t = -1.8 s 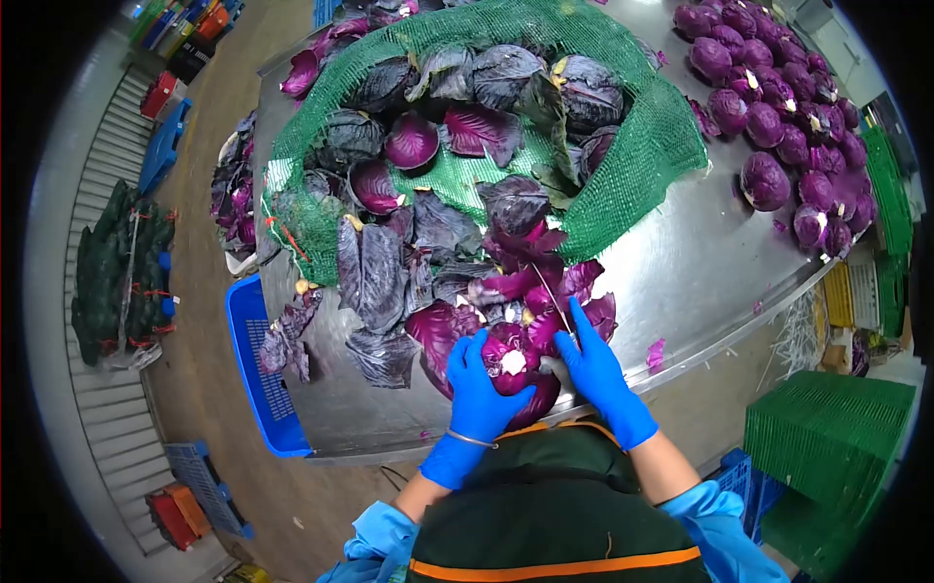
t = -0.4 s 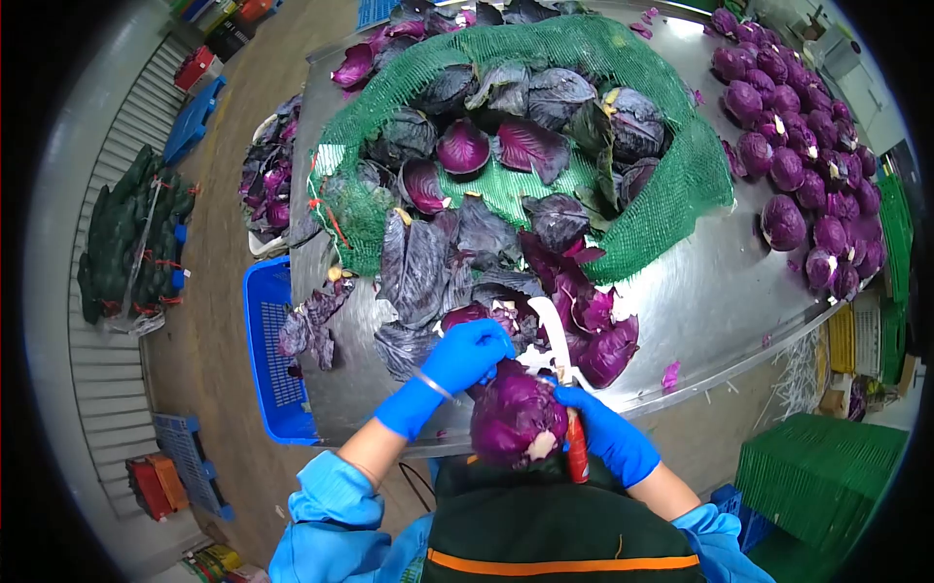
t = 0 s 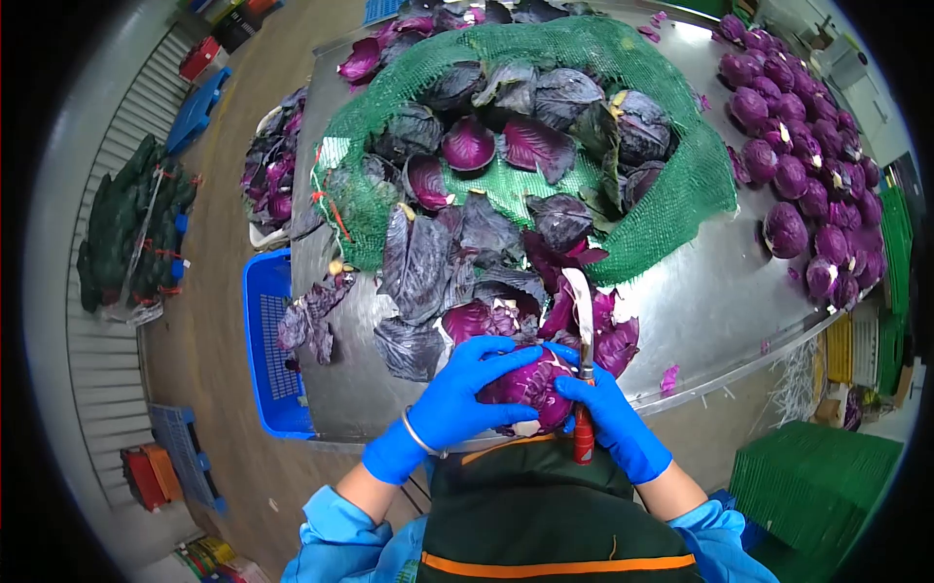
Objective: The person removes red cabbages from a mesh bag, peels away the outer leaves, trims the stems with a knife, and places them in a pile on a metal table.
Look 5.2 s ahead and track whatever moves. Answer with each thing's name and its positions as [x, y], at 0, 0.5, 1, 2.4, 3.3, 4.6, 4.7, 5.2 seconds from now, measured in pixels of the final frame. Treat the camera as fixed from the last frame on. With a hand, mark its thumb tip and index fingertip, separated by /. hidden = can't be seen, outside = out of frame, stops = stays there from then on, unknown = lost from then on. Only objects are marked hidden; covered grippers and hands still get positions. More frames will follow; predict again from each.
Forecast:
curved knife with red handle: [585, 364] [579, 381] [561, 389] [567, 362] [593, 330] [625, 351] [569, 384] [543, 383]
red cabbage: [525, 389] [521, 399] [493, 384] [482, 375] [487, 380] [508, 401] [518, 397] [497, 384]
left hand: [526, 411]/[531, 351] [495, 346]/[481, 323] [524, 424]/[460, 348] [476, 392]/[450, 350] [514, 410]/[428, 349] [464, 392]/[498, 370] [469, 393]/[501, 370] [515, 415]/[446, 351]
right hand: [558, 380]/[551, 346] [568, 383]/[551, 366] [531, 406]/[537, 358] [559, 365]/[574, 328] [558, 379]/[566, 357] [607, 372]/[610, 319] [561, 409]/[574, 327] [553, 420]/[547, 349]

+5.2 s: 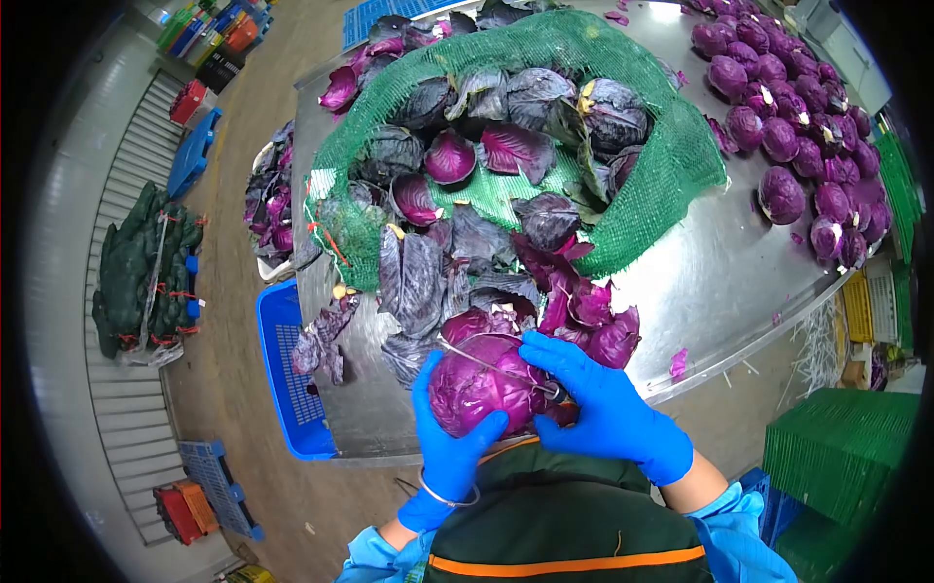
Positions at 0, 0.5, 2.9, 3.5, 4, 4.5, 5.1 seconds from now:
curved knife with red handle: [528, 382] [594, 323] [754, 302] [819, 191] [794, 81] [623, 83] [610, 182]
red cabbage: [485, 386] [508, 392] [524, 342] [807, 158] hidden hidden hidden
red cabbage: [611, 114] [611, 114] [611, 114] [611, 110] [604, 119] [606, 119] [538, 214]
torn purple cabbage leaf: hidden hidden [689, 313] [683, 281] stops
left hand: [505, 415]/[438, 360] [511, 428]/[460, 353] [577, 342]/[560, 297] [623, 112]/[620, 119] [610, 93]/[610, 111] [597, 121]/[598, 128] [534, 253]/[483, 219]
right hand: [544, 417]/[526, 349] [572, 364]/[562, 335] [743, 297]/[739, 285] [833, 169]/[815, 158] [796, 57]/[784, 52] [617, 90]/[617, 97] [602, 203]/[611, 157]

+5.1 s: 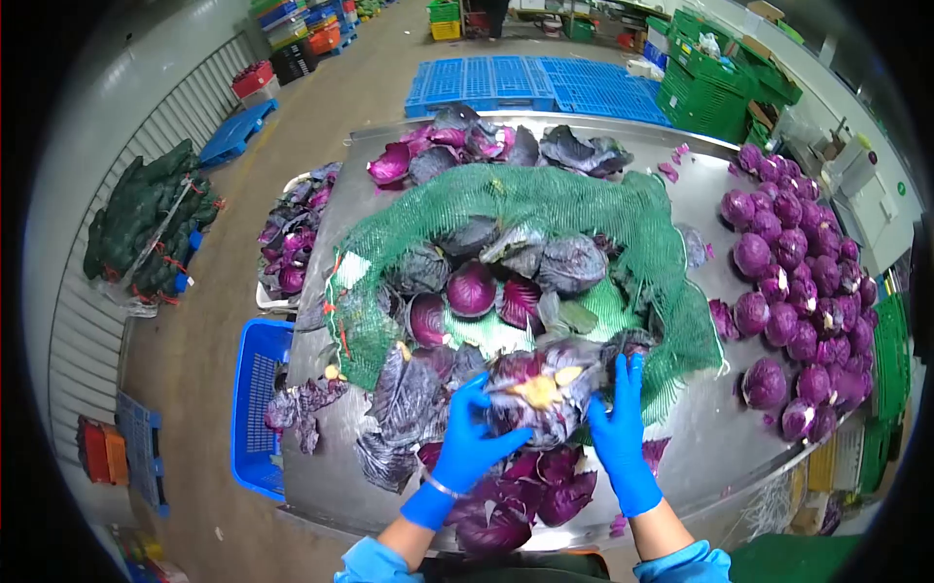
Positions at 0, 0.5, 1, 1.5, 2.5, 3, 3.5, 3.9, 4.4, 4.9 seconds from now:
curved knife with red handle: [610, 382] [556, 466] [516, 512] [527, 477] [520, 486] [534, 467] [487, 503] [441, 481] [470, 465] [471, 434]
red cabbage: [539, 396] [465, 458] [470, 464] [494, 455] [436, 461] [444, 506] [424, 497] [424, 491] [418, 499] [418, 490]
purple-grey veined cabbage leaf: hidden hidden hidden hidden [359, 423] [352, 503] stops
left hand: [524, 434]/[490, 390] [464, 486]/[432, 420] [478, 495]/[447, 428] [506, 485]/[483, 427] [377, 444]/[346, 402] [443, 537]/[424, 479] [430, 518]/[385, 473] [457, 511]/[394, 462] [434, 534]/[395, 483] [438, 517]/[397, 463]
right hand: [597, 399]/[620, 359] [527, 455]/[522, 436] [513, 523]/[525, 492] [521, 491]/[532, 483] [503, 501]/[515, 478] [500, 479]/[504, 467] [474, 508]/[477, 486] [444, 496]/[439, 465] [456, 476]/[468, 470] [461, 456]/[477, 437]

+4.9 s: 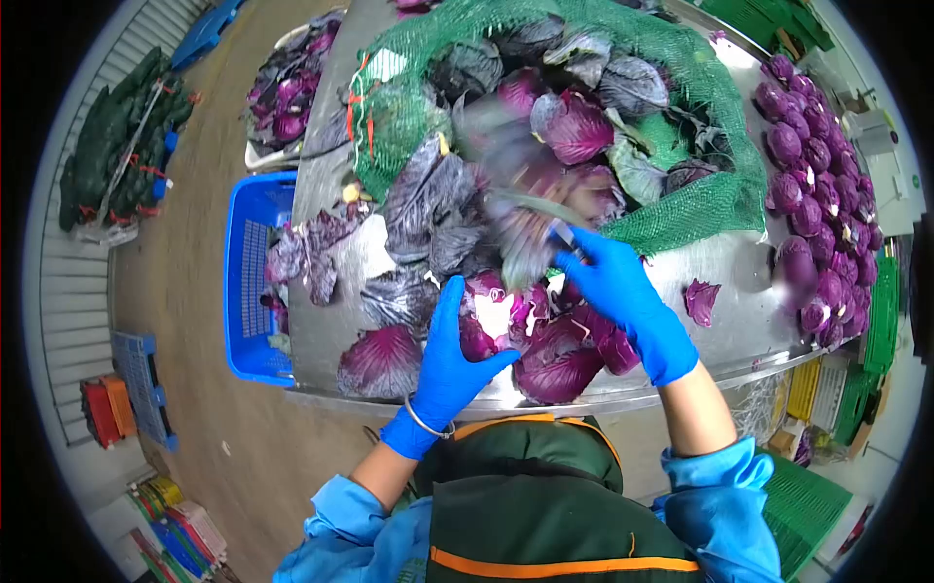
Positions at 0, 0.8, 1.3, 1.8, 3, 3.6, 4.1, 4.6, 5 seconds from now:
curved knife with red handle: [562, 233] [527, 227] [518, 301] [546, 280] [595, 326] [555, 309] [553, 306] [602, 321] [636, 272]
red cabbage: [489, 319] [495, 298] [498, 320] [483, 326] [506, 338] [532, 324] [516, 333] [522, 317] [471, 313]
left hand: [514, 356]/[459, 283] [509, 329]/[461, 258] [518, 354]/[471, 283] [499, 364]/[447, 297] [521, 381]/[468, 304] [557, 363]/[511, 293] [533, 374]/[500, 299] [536, 377]/[504, 312] [413, 338]/[432, 296]
right hand: [554, 260]/[564, 240] [551, 260]/[540, 211] [545, 337]/[528, 305] [520, 299]/[536, 267] [579, 345]/[584, 311] [586, 336]/[565, 299] [538, 319]/[553, 274] [566, 348]/[570, 313] [602, 292]/[605, 276]

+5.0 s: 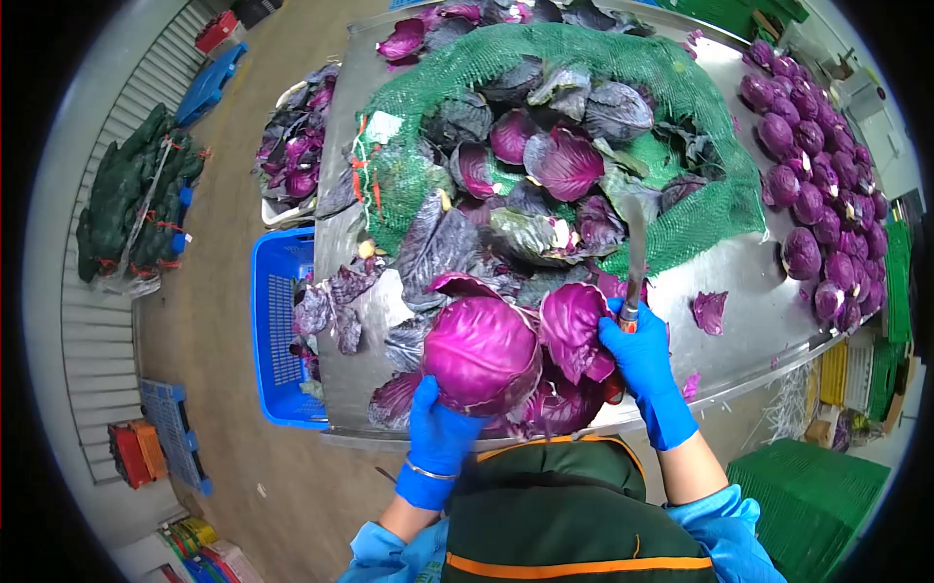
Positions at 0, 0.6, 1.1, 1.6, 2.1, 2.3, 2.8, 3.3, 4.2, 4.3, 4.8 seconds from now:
curved knife with red handle: [632, 299] [610, 282] [562, 393] [466, 372] [570, 345] [616, 354] [596, 366] [535, 372] [567, 338] [578, 343] [654, 266]
red cabbage: [482, 354] [456, 374] [456, 318] [456, 305] [474, 331] [474, 321] [499, 344] [517, 379] [491, 379] [485, 369] [437, 366]
left hand: [431, 382]/[447, 342] [407, 404]/[417, 350] [396, 344]/[439, 312] [404, 349]/[435, 319] [402, 356]/[441, 313] [411, 353]/[441, 302] [477, 373]/[466, 315] [540, 410]/[489, 352] [519, 421]/[479, 377] [512, 412]/[464, 370] [488, 405]/[406, 349]
right hand: [601, 321]/[604, 306] [567, 323]/[568, 299] [528, 398]/[534, 380] [500, 390]/[492, 360] [538, 382]/[545, 320] [560, 415]/[554, 369] [561, 388]/[562, 343] [572, 407]/[554, 375] [546, 371]/[555, 326] [543, 383]/[545, 340] [626, 275]/[640, 248]

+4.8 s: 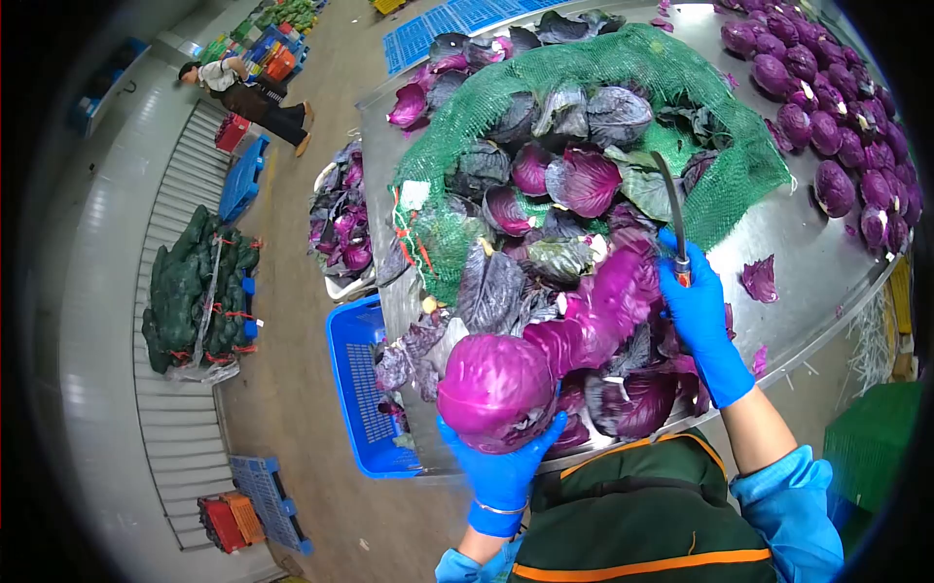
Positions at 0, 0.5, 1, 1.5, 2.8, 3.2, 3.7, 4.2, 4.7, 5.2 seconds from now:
curved knife with red handle: [682, 255] [631, 305] [616, 330] [677, 333] [725, 99] [759, 242] [608, 350] [624, 342] [646, 298] [622, 390]
red cabbage: [496, 392] [508, 403] [513, 384] [583, 357] hidden hidden hidden hidden hidden hidden
red cabbage: [617, 115] [617, 115] [617, 115] [617, 115] [621, 104] [624, 254] [580, 344] [581, 346] [598, 389] [573, 380]
left hand: [545, 418]/[468, 383] [516, 414]/[510, 379] [572, 409]/[551, 370] [555, 401]/[547, 353] [639, 133]/[629, 88] [648, 309]/[601, 216] [606, 381]/[549, 323] [605, 373]/[552, 318] [501, 384]/[473, 360] [549, 399]/[520, 353]
right hand: [657, 272]/[665, 242] [608, 347]/[596, 327] [574, 378]/[571, 347] [669, 345]/[653, 289] [713, 99]/[693, 106] [752, 254]/[744, 234] [631, 385]/[618, 346] [627, 361]/[634, 353] [637, 323]/[639, 299] [622, 408]/[619, 371]

